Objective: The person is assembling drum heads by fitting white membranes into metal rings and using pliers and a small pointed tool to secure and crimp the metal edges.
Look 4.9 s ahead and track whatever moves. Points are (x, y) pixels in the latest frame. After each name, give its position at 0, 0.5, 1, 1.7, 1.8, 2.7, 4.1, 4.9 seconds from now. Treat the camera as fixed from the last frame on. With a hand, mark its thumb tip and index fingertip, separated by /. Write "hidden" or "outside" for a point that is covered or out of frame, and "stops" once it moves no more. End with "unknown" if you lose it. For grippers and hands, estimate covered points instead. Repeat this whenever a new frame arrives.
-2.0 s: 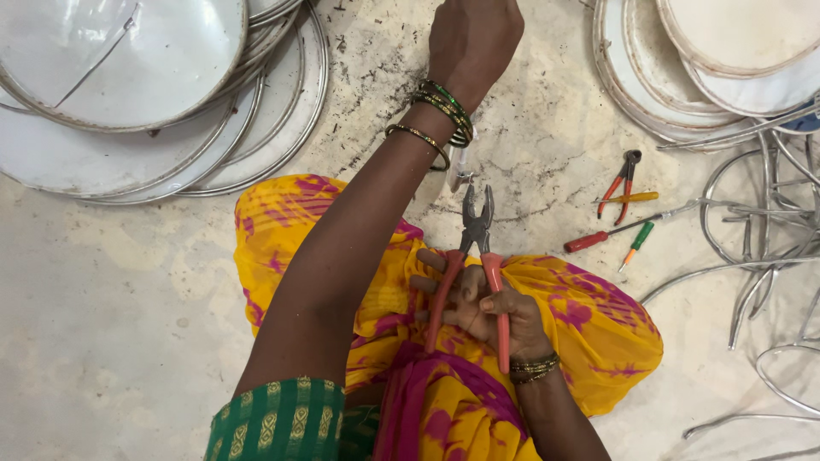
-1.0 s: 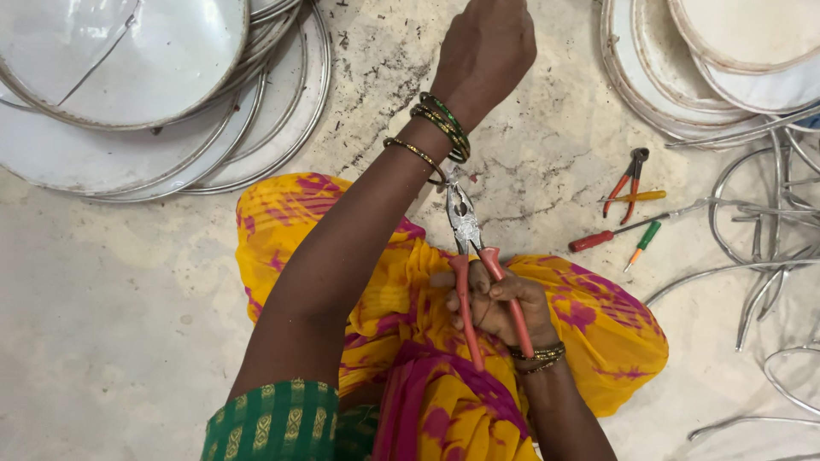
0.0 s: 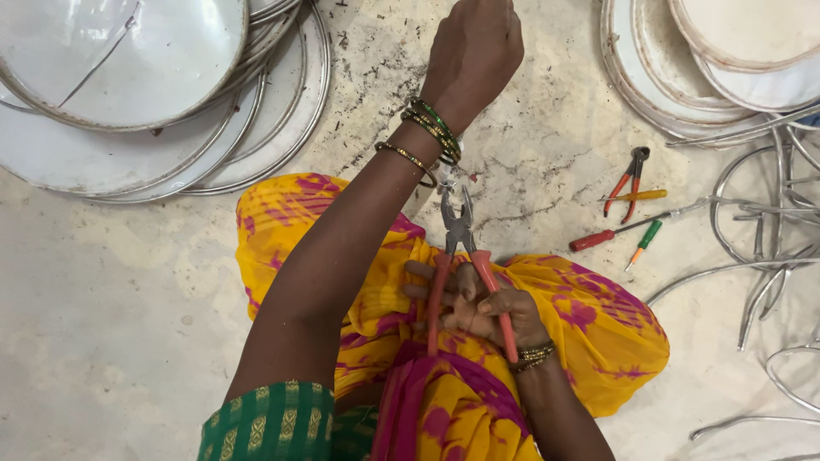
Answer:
large red-handled pliers: (460, 248) (443, 255) (431, 255) (430, 258) (437, 260) (462, 257) (463, 229) (489, 204)
torn white drum head: hidden (491, 103) (505, 104) (499, 87) (510, 83) (498, 90) (473, 108) hidden
curved metal rim strip: (447, 186) hidden hidden hidden hidden (476, 185) (482, 165) (498, 146)
left hand: (511, 10)/(498, 16) (517, 69)/outside (511, 102)/(540, 18) (519, 66)/outside (527, 53)/outside (528, 26)/outside outside outside
right hand: (486, 309)/(473, 298) (479, 300)/(442, 284) (462, 282)/(416, 266) (438, 299)/(416, 275) (443, 299)/(424, 274) (468, 298)/(434, 248) (475, 267)/(427, 212) (500, 240)/(467, 203)

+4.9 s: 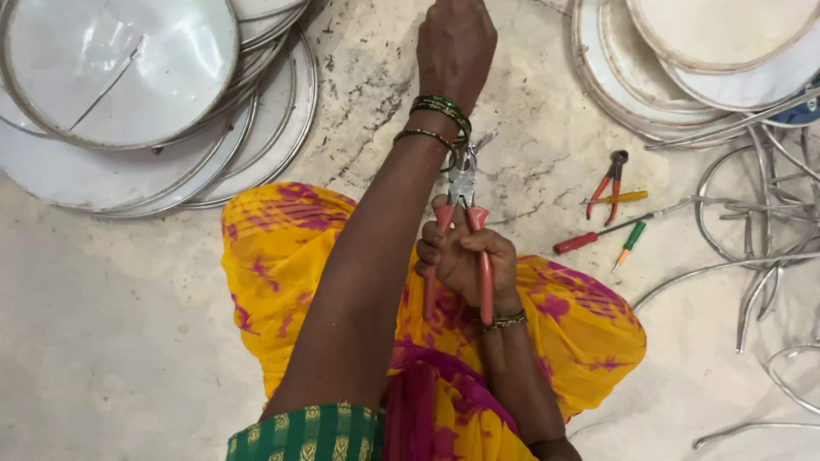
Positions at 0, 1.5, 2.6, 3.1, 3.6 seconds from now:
large red-handled pliers: (460, 207) (436, 250) (448, 231) (455, 235) (427, 248)
torn white drum head: hidden (435, 77) (446, 76) (452, 72) (436, 82)
curved metal rim strip: (471, 154) (454, 172) (468, 173) (478, 158) (468, 156)
left hand: (474, 2)/(467, 11) (444, 32)/outside (488, 33)/(472, 13) outside outside
right hand: (471, 242)/(440, 207) (442, 291)/(408, 235) (454, 260)/(427, 230) (458, 272)/(433, 234) (426, 294)/(412, 232)

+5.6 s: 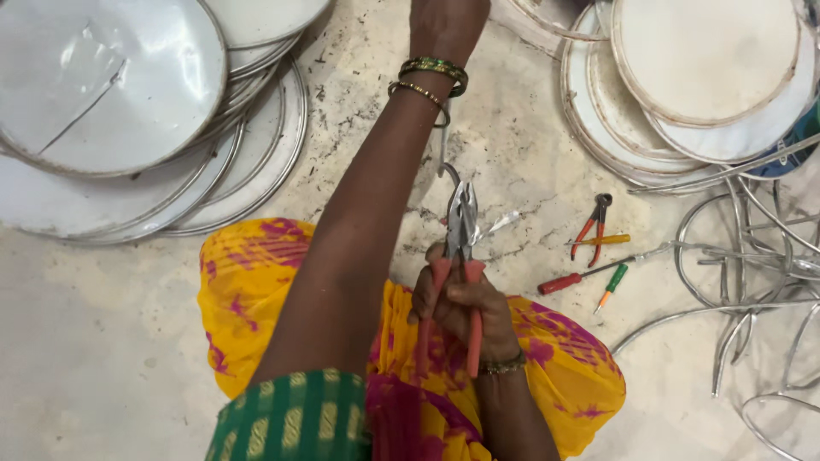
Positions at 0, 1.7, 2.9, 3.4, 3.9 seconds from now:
large red-handled pliers: (457, 256) (469, 262) (484, 233) (455, 238) (444, 246)
torn white drum head: hidden (456, 91) (509, 82) (499, 95) (468, 96)
curved metal rim strip: (470, 218) (476, 248) (480, 254) (416, 271) (434, 302)
right hand: (453, 293)/(430, 261) (469, 295)/(446, 272) (484, 244)/(466, 233) (441, 255)/(433, 249) (439, 260)/(414, 220)

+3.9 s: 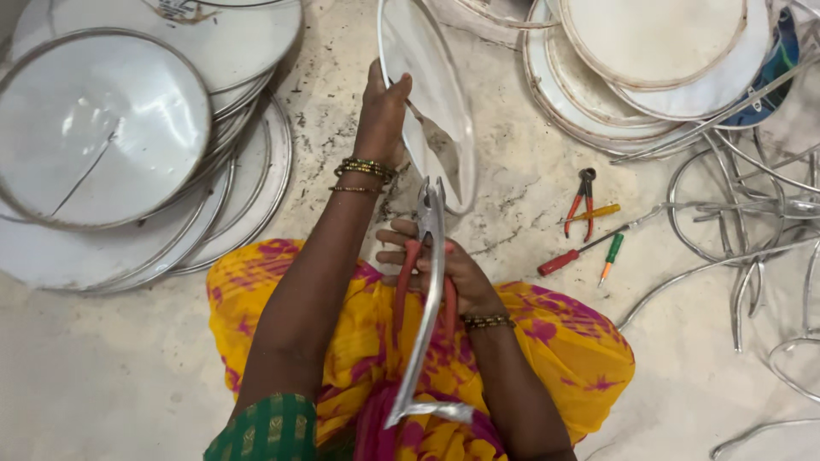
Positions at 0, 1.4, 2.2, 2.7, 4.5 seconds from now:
large red-handled pliers: (425, 243) (475, 247) (435, 225) (461, 217) (518, 126)
torn white drum head: (428, 102) (403, 92) (397, 87) (400, 96) hidden
curved metal rim strip: (432, 301) (561, 264) (553, 263) (589, 264) (740, 105)
left hand: (410, 76)/(402, 54) (409, 12)/(383, 3) (421, 52)/(386, 17) (447, 28)/(443, 30) unknown
right hand: (421, 256)/(395, 224) (481, 263)/(443, 241) (445, 220)/(422, 227) (464, 230)/(445, 219) (523, 154)/(527, 120)

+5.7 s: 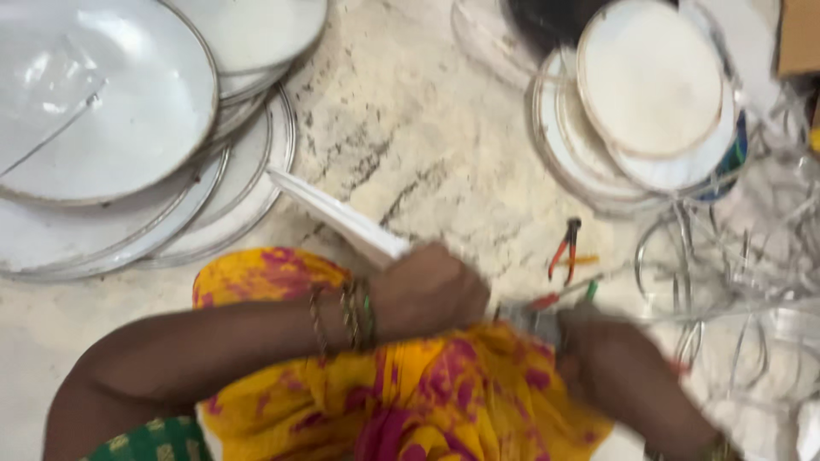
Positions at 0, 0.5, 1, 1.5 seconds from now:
large red-handled pliers: (551, 328) (536, 355) (559, 287) (537, 278)
torn white drum head: (365, 234) (363, 227) (357, 228) (349, 256)
curved metal rim strip: (717, 314) (582, 370) (645, 261) (631, 236)
left hand: (467, 306)/(453, 302) (435, 292)/(425, 280) (427, 257)/(383, 238) (423, 288)/(374, 260)
right hand: (561, 346)/(567, 334) (560, 353)/(563, 347) (544, 290)/(541, 272) (525, 295)/(502, 257)

